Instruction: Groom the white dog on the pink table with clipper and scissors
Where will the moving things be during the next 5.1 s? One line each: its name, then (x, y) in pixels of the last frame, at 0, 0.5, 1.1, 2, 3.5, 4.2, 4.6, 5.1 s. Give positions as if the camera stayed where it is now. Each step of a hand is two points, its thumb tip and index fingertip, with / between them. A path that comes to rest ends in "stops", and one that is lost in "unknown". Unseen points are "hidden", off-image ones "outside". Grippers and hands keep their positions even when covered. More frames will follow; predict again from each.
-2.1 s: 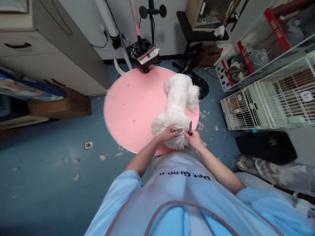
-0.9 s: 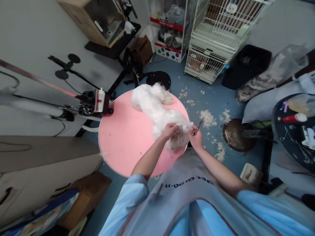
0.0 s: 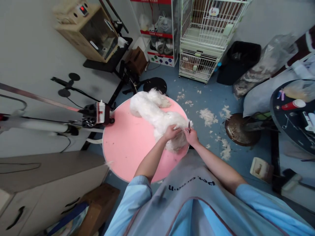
metal grooming scissors: (190, 127) (194, 128) (186, 126) (194, 140) (191, 137) stops
right hand: (185, 130)/(184, 131) (187, 131)/(187, 132) (182, 131)/(183, 131) (192, 150)/(192, 148) (194, 147)/(194, 145) stops

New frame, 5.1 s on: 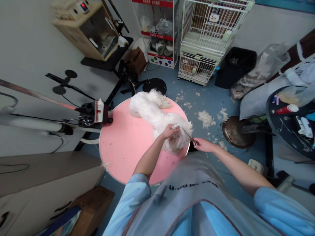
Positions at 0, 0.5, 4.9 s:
white dog: (159, 117) (159, 118) (154, 123)
metal grooming scissors: (190, 137) (190, 137) (188, 90)
right hand: (195, 147)/(195, 146) (194, 147)/(195, 145) (171, 96)/(161, 95)

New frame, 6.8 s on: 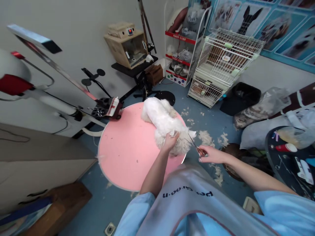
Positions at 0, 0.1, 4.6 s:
white dog: (165, 123) (165, 123) (159, 132)
metal grooming scissors: (195, 146) (192, 145) (179, 96)
left hand: (180, 133)/(178, 134) (180, 135)/(177, 137) (143, 144)/(140, 145)
right hand: (200, 159)/(201, 155) (197, 157)/(199, 153) (165, 109)/(168, 111)

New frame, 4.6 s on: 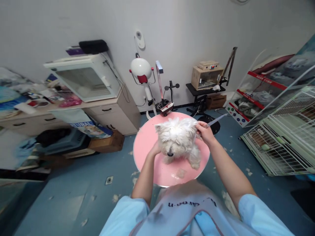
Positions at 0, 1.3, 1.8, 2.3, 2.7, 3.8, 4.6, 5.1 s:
white dog: (179, 139) (180, 142) (183, 146) (181, 147) (180, 150) (179, 152) stops
metal grooming scissors: (213, 122) (165, 188) (167, 177) (167, 186) (164, 189) (144, 180) stops
left hand: (164, 139)/(162, 138) (161, 159)/(160, 160) (163, 172)/(159, 172) (161, 172)/(162, 170) (160, 170)/(163, 169) (158, 171)/(161, 171) (157, 169)/(159, 170) (157, 168)/(159, 170)
right hand: (194, 125)/(196, 128) (160, 177)/(161, 180) (159, 174)/(162, 177) (161, 176)/(159, 183) (160, 176)/(158, 181) (132, 174)/(135, 178) stops

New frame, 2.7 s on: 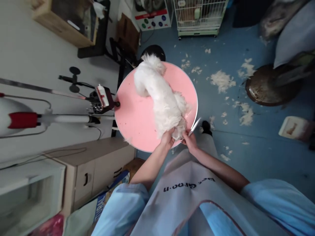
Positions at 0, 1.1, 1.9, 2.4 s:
metal grooming scissors: (192, 130) (178, 148) stops
right hand: (181, 130)/(183, 134) (168, 159)/(172, 156) stops

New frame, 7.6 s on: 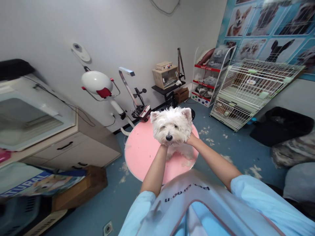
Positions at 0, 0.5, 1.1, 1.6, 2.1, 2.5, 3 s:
white dog: (173, 131) (173, 135) (171, 140) (170, 145) (167, 145) (169, 144) (169, 144)
metal grooming scissors: hidden hidden (206, 150) (189, 149) (185, 150) stops
right hand: (175, 139)/(173, 128) (173, 144)/(171, 132) (205, 157)/(204, 154) (200, 151)/(198, 152) (196, 148)/(195, 152) (196, 150)/(189, 151) (195, 149)/(193, 152)

